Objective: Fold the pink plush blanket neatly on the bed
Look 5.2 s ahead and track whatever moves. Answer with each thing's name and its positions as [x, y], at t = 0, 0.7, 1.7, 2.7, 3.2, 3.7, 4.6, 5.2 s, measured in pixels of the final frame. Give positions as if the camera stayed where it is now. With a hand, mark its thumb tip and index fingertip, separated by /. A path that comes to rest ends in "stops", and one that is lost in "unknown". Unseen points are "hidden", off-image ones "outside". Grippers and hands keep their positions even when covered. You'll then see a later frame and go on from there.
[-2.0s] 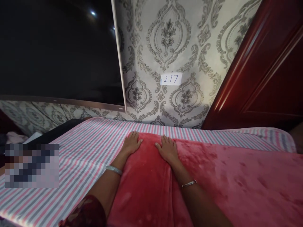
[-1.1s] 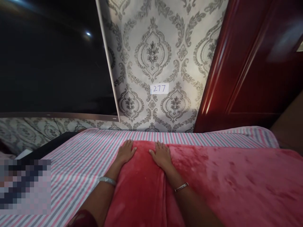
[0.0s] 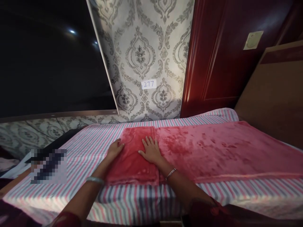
pink plush blanket: [186, 153] [183, 156] [178, 154] [157, 155] [156, 150] [154, 144] [154, 144] [157, 142]
left hand: [123, 143]/[121, 139] [111, 169]/[106, 164] [111, 174]/[109, 162] [78, 170]/[74, 168] [77, 168]/[74, 167] [116, 145]/[114, 140] [200, 156]/[203, 147] [199, 158]/[204, 148]
right hand: [138, 150]/[143, 139] [143, 134]/[143, 130] [145, 127]/[147, 125] [131, 135]/[131, 130] [182, 142]/[180, 136] [226, 151]/[228, 146] [251, 148]/[254, 149] [229, 128]/[232, 132]

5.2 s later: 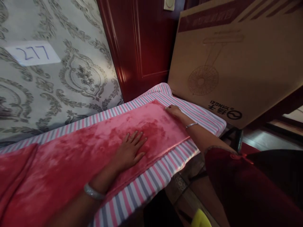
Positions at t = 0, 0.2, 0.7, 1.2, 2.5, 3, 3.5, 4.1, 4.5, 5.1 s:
pink plush blanket: [92, 156] [94, 155] [96, 158] [96, 160] [99, 152] [91, 152] [82, 159] [79, 173] [67, 184] [55, 188]
left hand: [144, 153]/[147, 139] [144, 154]/[148, 139] [112, 120]/[109, 124] [111, 118]/[110, 122] [110, 118]/[109, 122] [120, 119]/[116, 114] [153, 157]/[158, 144] [142, 177]/[141, 158] [142, 178]/[140, 158] [96, 157]/[98, 157]
right hand: [165, 108]/[167, 110] [158, 105]/[162, 106] [154, 105]/[154, 102] [154, 100]/[156, 102] [158, 106]/[161, 104] [178, 121]/[181, 119] [180, 122]/[182, 119] [180, 123]/[182, 121] [180, 123]/[183, 126] [116, 159]/[109, 154]

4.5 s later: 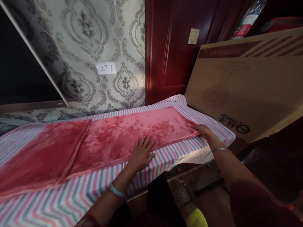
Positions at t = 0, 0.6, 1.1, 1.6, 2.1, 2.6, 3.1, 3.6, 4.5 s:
pink plush blanket: [111, 140] [102, 143] [97, 146] [96, 145] [93, 146] stops
left hand: [153, 154]/[154, 142] [128, 130]/[129, 131] [134, 124]/[129, 119] [136, 115]/[132, 110] [123, 122]/[120, 116] [119, 121]/[117, 116] [119, 123]/[116, 115] [125, 119]/[123, 111] [135, 143]/[135, 131]
right hand: [189, 125]/[192, 127] [139, 136]/[135, 132] [143, 147]/[138, 142] [144, 144]/[137, 137] [128, 154]/[121, 150] [122, 156]/[115, 152] [119, 157]/[112, 153] [129, 140]/[128, 131] [136, 116]/[137, 111]

